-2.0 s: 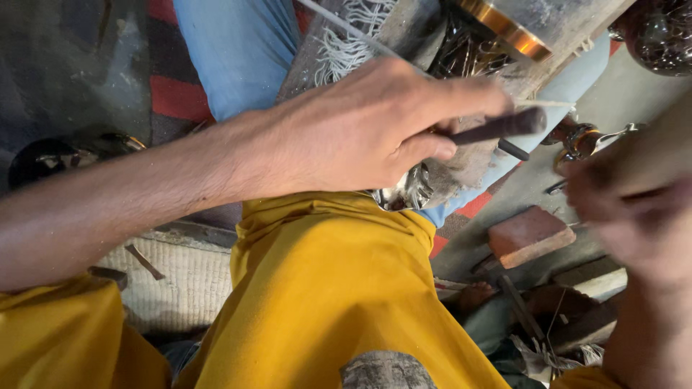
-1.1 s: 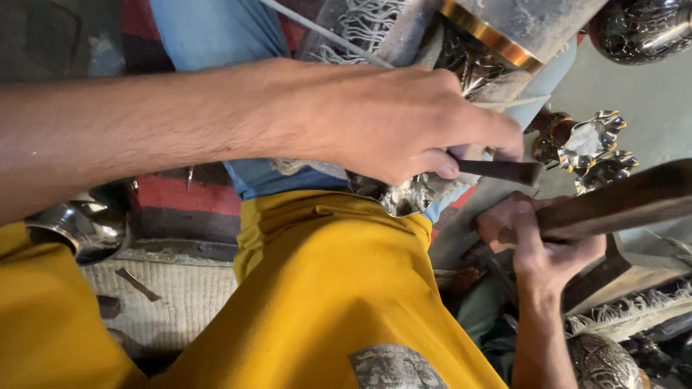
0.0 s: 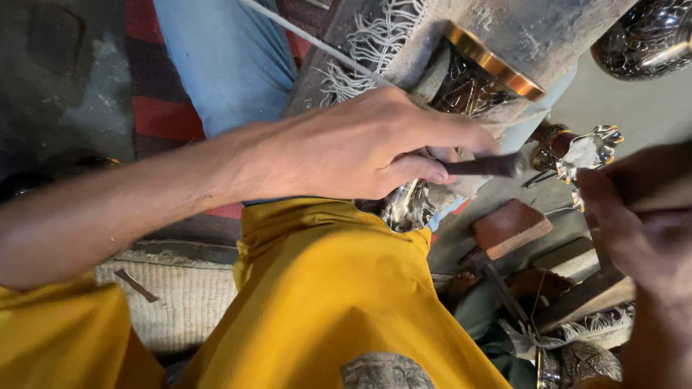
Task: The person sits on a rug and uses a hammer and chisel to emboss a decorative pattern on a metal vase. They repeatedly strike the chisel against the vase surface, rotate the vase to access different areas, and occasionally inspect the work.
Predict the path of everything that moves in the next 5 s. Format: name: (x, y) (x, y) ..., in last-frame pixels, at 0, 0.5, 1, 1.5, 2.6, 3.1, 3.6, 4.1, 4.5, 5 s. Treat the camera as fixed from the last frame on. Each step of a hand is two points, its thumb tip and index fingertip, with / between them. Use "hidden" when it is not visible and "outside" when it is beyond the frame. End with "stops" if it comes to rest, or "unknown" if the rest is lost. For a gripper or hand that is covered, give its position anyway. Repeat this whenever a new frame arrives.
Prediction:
dark metal chisel: (471, 168) (425, 125) (473, 162) (482, 186) (335, 35) (475, 125) (465, 136) (462, 148) (450, 172) (455, 177)
wooden mallet stick: (654, 184) (651, 40) (655, 94) (670, 217) (591, 9) (566, 176) (544, 158) (504, 173) (501, 196) (504, 206)
slender engraved vase with copper base rim: (460, 103) (460, 103) (460, 103) (460, 103) (419, 99) (433, 52) stops
left hand: (449, 180)/(503, 152) (417, 151)/(429, 106) (447, 175)/(499, 140) (451, 195)/(512, 174) (361, 66)/(339, 15) (431, 132)/(482, 112) (410, 124)/(463, 122) (419, 135)/(455, 139) (433, 138)/(473, 147) (416, 147)/(464, 159)
right hand: (590, 180)/(596, 197) (581, 105)/(596, 116) (575, 158)/(592, 160) (597, 205)/(605, 205) (487, 34)/(538, 15) (482, 158)/(503, 159) (467, 164)/(476, 168) (436, 176)/(444, 179) (432, 183)/(438, 188) (456, 182)/(463, 191)

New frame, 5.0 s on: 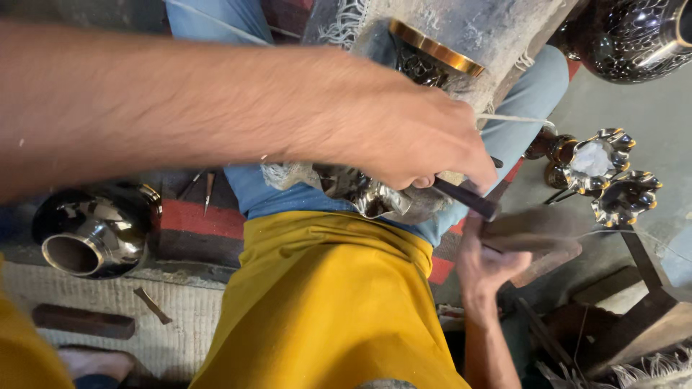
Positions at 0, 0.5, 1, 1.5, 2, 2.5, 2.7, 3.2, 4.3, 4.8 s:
dark metal chisel: (460, 194) (468, 165) (424, 116) (377, 121) (374, 118) (401, 120) (426, 132) (458, 148) (422, 126) (379, 123)
wooden mallet stick: (530, 232) (625, 186) (642, 37) (491, 33) outside (543, 26) (586, 22) (670, 88) (599, 21) (476, 39)
left hand: (417, 166)/(468, 176) (410, 153)/(476, 152) (414, 140)/(432, 100) (386, 147)/(372, 96) (386, 147)/(370, 100) (404, 153)/(399, 105) (419, 161)/(426, 110) (440, 170)/(478, 126) (411, 149)/(429, 106) (387, 153)/(380, 114)
right hand: (475, 209)/(484, 218) (545, 172)/(568, 169) (555, 98)/(583, 75) (555, 71)/(550, 21) (564, 62)/(554, 13) (594, 72)/(595, 45) (604, 77)/(609, 58) (663, 127)/(648, 119) (585, 99)/(598, 74) (541, 59)/(544, 3)

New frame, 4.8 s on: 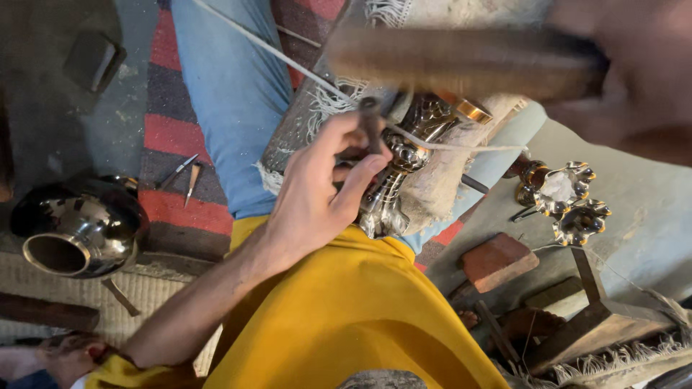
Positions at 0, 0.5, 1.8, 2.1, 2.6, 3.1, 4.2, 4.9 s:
dark metal chisel: (372, 132) (332, 132) (379, 153) (399, 147) (436, 155) (425, 145) (372, 136) (396, 134)
wooden mallet stick: (470, 63) (417, 66) (456, 107) (480, 105) (523, 133) (515, 127) (476, 64) (497, 74)
left hand: (377, 162)/(374, 123) (351, 149)/(335, 121) (382, 165)/(379, 129) (399, 167)/(406, 133) (413, 171)/(449, 138) (412, 162)/(434, 136) (378, 158)/(370, 111) (393, 161)/(401, 117)
right hand: (526, 91)/(534, 40) (495, 121)/(523, 78) (534, 127)/(546, 89) (524, 144)/(554, 116) (529, 170)/(549, 155) (521, 163)/(533, 160) (544, 104)/(551, 65) (537, 122)/(559, 91)

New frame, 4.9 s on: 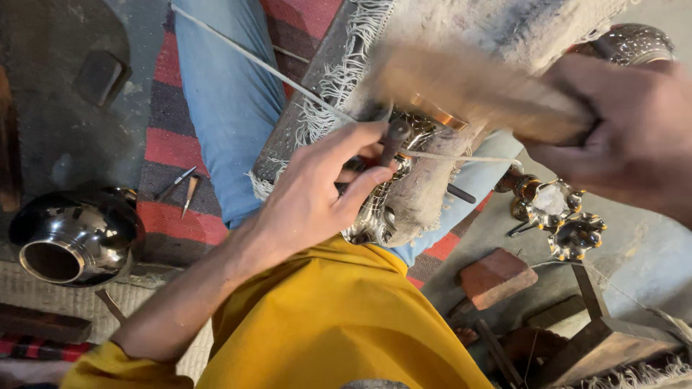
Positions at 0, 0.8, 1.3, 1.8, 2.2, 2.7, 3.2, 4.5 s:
dark metal chisel: (389, 148) (428, 181) (415, 157) (384, 139) (343, 146) (336, 209) (326, 150) (416, 162)
wooden mallet stick: (487, 92) (518, 180) (560, 97) (481, 60) (424, 76) (560, 87) (536, 92) (539, 146)
slender engraved vase with copper base rim: (395, 164) (395, 164) (395, 164) (395, 164) (395, 164) (395, 152) (391, 147) (410, 118)
left hand: (387, 174)/(394, 131) (403, 188)/(450, 167) (402, 176)/(426, 134) (381, 163)/(390, 120) (352, 161)/(347, 134) (359, 188)/(339, 176) (352, 156)/(328, 123) (387, 179)/(427, 146)
right hand: (528, 138)/(547, 107) (535, 195)/(548, 187) (544, 166)/(561, 142) (533, 118)/(538, 74) (488, 106)/(502, 64) (478, 90)/(490, 87) (468, 82)/(491, 83) (475, 184)/(484, 185)

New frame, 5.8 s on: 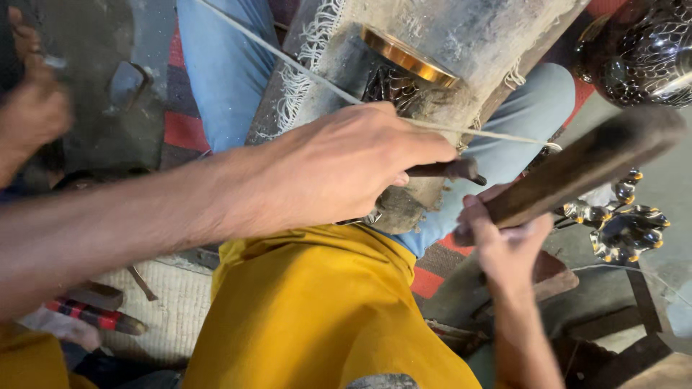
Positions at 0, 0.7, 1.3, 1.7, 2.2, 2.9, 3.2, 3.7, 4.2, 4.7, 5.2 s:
dark metal chisel: (432, 170) (450, 169) (470, 181) (467, 180) (451, 136) (404, 118) (431, 131) (457, 148) (468, 195) (487, 198) (489, 199)
wooden mallet stick: (573, 171) (586, 251) (631, 232) (565, 192) (647, 101) (512, 60) (585, 66) (686, 129) (580, 217) (688, 233) (678, 243)
left hand: (389, 180)/(436, 162) (411, 178)/(480, 172) (417, 179)/(488, 168) (411, 168)/(486, 160) (424, 157)/(462, 123) (401, 150)/(401, 101) (413, 153)/(431, 103) (424, 170)/(470, 130) (418, 187)/(493, 180) (435, 178)/(516, 176) (441, 195)/(505, 187)
right hand: (467, 200)/(480, 199) (486, 218)/(499, 227) (549, 208)/(601, 208) (522, 202)/(542, 196) (570, 161)/(586, 171) (571, 117)/(589, 88) (581, 138)/(608, 113) (583, 188)/(594, 160) (537, 222)/(562, 219) (573, 239)/(588, 240) (591, 235)/(665, 217)

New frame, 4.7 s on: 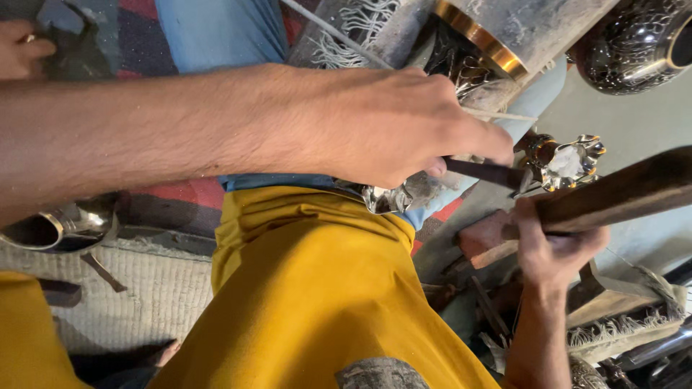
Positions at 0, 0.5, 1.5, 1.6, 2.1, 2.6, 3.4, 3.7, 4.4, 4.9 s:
dark metal chisel: (478, 171) (480, 172) (431, 122) (433, 118) (463, 158) (467, 201) (487, 184) (487, 183) (454, 131) (482, 180)
wooden mallet stick: (616, 194) (612, 204) (541, 87) (617, 48) (640, 135) (578, 226) (666, 230) (661, 209) (610, 101) (687, 206)
left hand: (430, 151)/(505, 150) (435, 168)/(495, 161) (418, 148)/(439, 100) (421, 149)/(443, 104) (430, 176)/(477, 145) (434, 209)/(495, 196) (451, 199)/(515, 175) (450, 200)/(502, 181) (428, 164)/(459, 122) (447, 193)/(499, 168)
right hand: (527, 202)/(540, 202) (545, 199)/(605, 183) (574, 112)/(586, 81) (576, 122)/(586, 90) (557, 180)/(576, 183) (541, 219)/(556, 226) (601, 212)/(616, 209) (580, 205)/(590, 211) (608, 163)/(629, 129) (593, 207)/(621, 189)

